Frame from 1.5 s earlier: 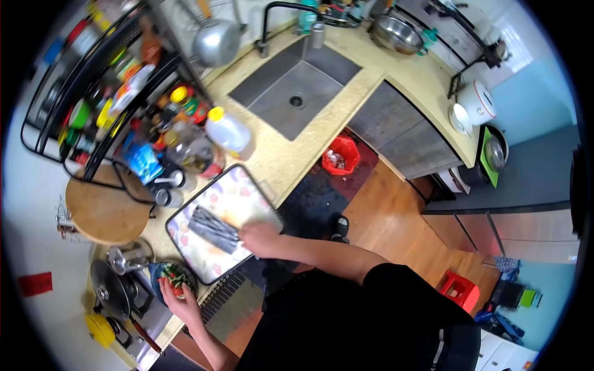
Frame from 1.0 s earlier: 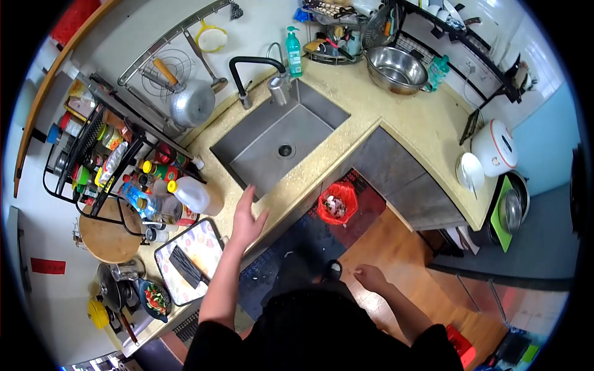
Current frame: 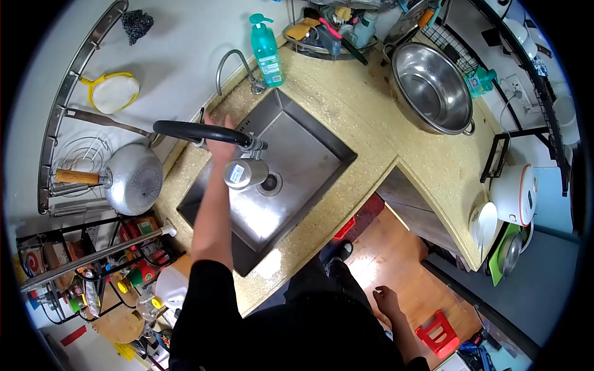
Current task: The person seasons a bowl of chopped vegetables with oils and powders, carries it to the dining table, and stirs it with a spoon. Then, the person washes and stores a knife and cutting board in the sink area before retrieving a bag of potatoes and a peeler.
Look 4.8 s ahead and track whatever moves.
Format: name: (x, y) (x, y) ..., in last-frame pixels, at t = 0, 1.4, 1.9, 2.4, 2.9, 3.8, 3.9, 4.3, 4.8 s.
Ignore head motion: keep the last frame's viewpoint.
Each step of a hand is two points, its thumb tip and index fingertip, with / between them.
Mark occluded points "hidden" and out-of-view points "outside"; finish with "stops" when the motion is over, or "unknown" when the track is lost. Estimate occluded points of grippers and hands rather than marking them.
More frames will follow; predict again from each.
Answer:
faucet lever handle: (202, 117) (201, 118) (197, 118) (201, 124) (197, 136) stops
left hand: (230, 116)/(207, 110) (269, 139)/(276, 152) (225, 115)/(208, 104) (222, 128)/(213, 117) (248, 226)/(247, 209) outside/(276, 369) (269, 370)/(265, 362) outside outside
right hand: (373, 293)/(377, 290) (372, 290)/(376, 287) (374, 289)/(378, 287) (372, 291)/(376, 288) (377, 299)/(378, 293) (319, 363)/(321, 358) (301, 367)/(303, 362) outside (161, 318)/(164, 310)

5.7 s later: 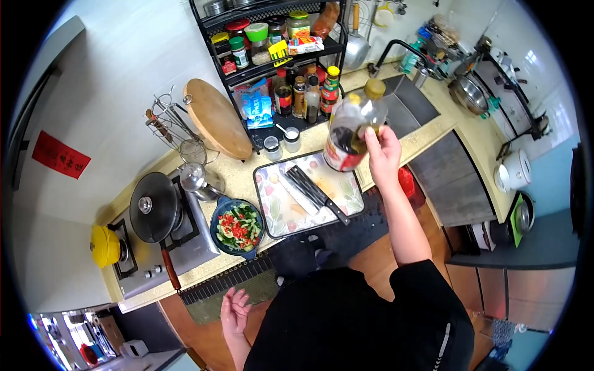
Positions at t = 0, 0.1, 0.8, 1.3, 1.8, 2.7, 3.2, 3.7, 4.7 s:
large dark sauce bottle with red label: (353, 128) (355, 157) (298, 282) (288, 283) (285, 273) (277, 240) stops
gold bottle cap: (375, 88) (364, 121) (268, 292) (251, 290) (243, 287) (200, 310) stops
left hand: (247, 301)/(240, 290) (243, 308)/(236, 294) (274, 288)/(271, 273) (263, 282)/(250, 276) (253, 279)/(247, 268) (215, 304)/(210, 297) (214, 310)/(209, 303) stops
right hand: (365, 131)/(363, 134) (367, 161)/(366, 165) (303, 292)/(311, 287) (287, 293)/(295, 285) (283, 286)/(291, 278) (260, 239)/(273, 235) (249, 242)/(257, 235) (252, 245)/(260, 238) (253, 236)/(264, 230)

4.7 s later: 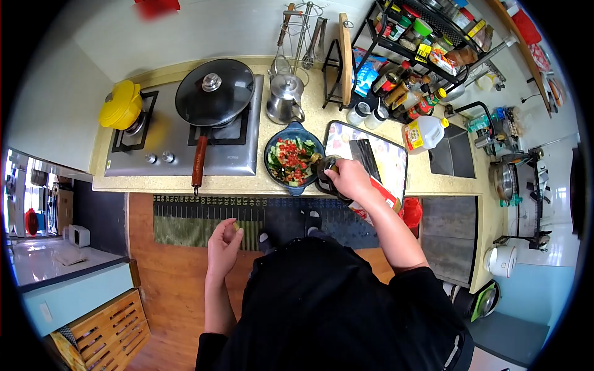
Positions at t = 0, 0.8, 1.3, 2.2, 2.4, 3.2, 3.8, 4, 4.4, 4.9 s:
large dark sauce bottle with red label: (351, 187) (351, 192) (351, 184) (344, 195) (339, 196) (344, 186) (343, 194) (353, 206) (385, 218) (421, 224)
gold bottle cap: (236, 225) (247, 221) (244, 225) (249, 221) (249, 222) (241, 228) (279, 203) (344, 186) (401, 196) (431, 224)
left hand: (240, 230)/(236, 220) (250, 226)/(247, 216) (248, 230)/(243, 220) (253, 226)/(249, 215) (253, 228)/(249, 216) (245, 233)/(241, 222) (285, 213)/(280, 196) (342, 197)/(341, 180) (400, 202)/(391, 195) (417, 234)/(426, 230)
right hand: (328, 173)/(338, 173) (338, 168)/(349, 173) (328, 162)/(338, 163) (338, 179)/(344, 182) (330, 178)/(339, 182) (312, 169)/(323, 170) (347, 188)/(348, 192) (360, 214)/(359, 213) (389, 228)/(393, 228) (433, 213)/(428, 224)

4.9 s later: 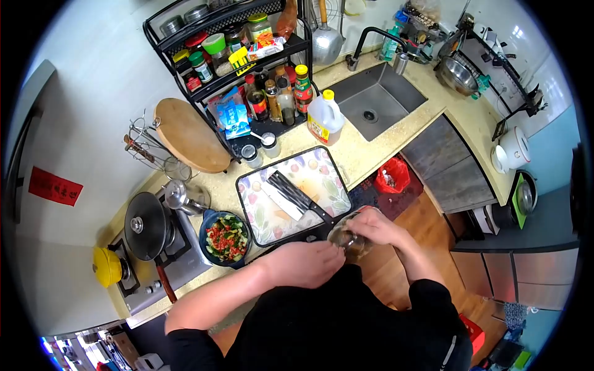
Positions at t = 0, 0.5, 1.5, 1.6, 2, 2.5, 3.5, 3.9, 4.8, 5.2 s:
large dark sauce bottle with red label: (352, 236) (322, 166) (297, 123) stops
gold bottle cap: (338, 250) (308, 136) (296, 102) stops
small open glass jar of white seasoning: (270, 145) (270, 145) (269, 144) (269, 142) (293, 193) (241, 278) (224, 284) (219, 280) stops
small white spoon: (260, 136) (260, 136) (259, 137) (259, 135) (283, 168) (230, 272) (224, 281) (212, 261) (220, 280) (213, 269)
left hand: (326, 269)/(338, 257) (299, 228)/(304, 212) (281, 142)/(258, 143) (280, 140)/(260, 141) (302, 194)/(283, 180) (248, 282)/(229, 271) (233, 285)/(211, 279) (229, 282)/(208, 277) stops
right hand: (347, 225)/(355, 234) (333, 156)/(334, 160) (307, 131)/(313, 125) (313, 140)/(318, 135) (286, 177)/(279, 151) (243, 259)/(239, 255) (235, 269)/(239, 269) (227, 249)/(232, 252) (227, 274)/(231, 274) (225, 256)/(229, 258)

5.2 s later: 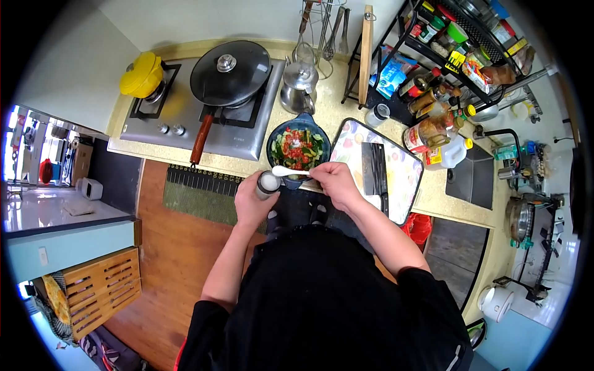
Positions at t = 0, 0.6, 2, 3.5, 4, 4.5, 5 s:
small open glass jar of white seasoning: (268, 185) (286, 187) (399, 130) stops
small white spoon: (289, 172) (306, 185) (415, 124) stops
small amber oil bottle with flip cap: (424, 100) (424, 100) (424, 100) (379, 192) (374, 208) (358, 213) (351, 223)
left hand: (275, 193)/(262, 172) (297, 198)/(289, 173) (414, 130)/(413, 111) (419, 192)/(424, 173) (404, 203)/(420, 192) (391, 215)/(404, 204) (371, 222)/(387, 216)
right hand: (310, 170)/(310, 176) (328, 193)/(329, 193) (402, 232)/(402, 230) (387, 202)/(392, 187) (378, 224)/(378, 215) (364, 231)/(364, 221) (364, 243)/(363, 230)

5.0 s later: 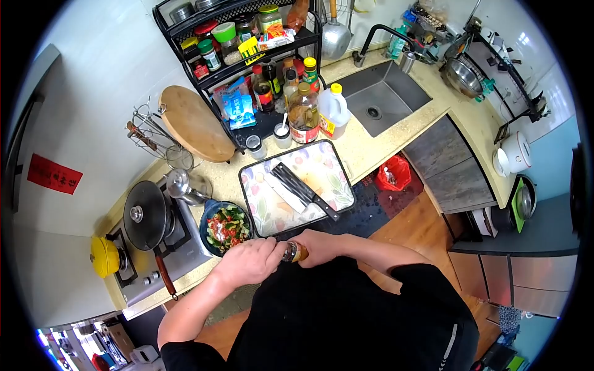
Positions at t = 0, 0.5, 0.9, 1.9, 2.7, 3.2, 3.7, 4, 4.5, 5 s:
small amber oil bottle with flip cap: (293, 251) (288, 253) (276, 246) (239, 216) (239, 213) (237, 219) (228, 227) (237, 226) (260, 181) (250, 105)
left hand: (275, 256)/(281, 242) (277, 268)/(281, 250) (252, 227)/(264, 222) (210, 308)/(214, 301) (208, 306)/(213, 299) (189, 279)/(194, 269) (201, 215)/(206, 210) (224, 235)/(221, 222) (251, 214)/(239, 189) (230, 279)/(224, 267)
right hand: (303, 265)/(294, 256) (298, 264)/(289, 254) (279, 260)/(269, 246) (240, 227)/(236, 218) (239, 227)/(236, 216) (228, 239)/(224, 225) (230, 241)/(228, 230) (238, 239)/(235, 226) (252, 191)/(255, 174) (243, 109)/(249, 100)

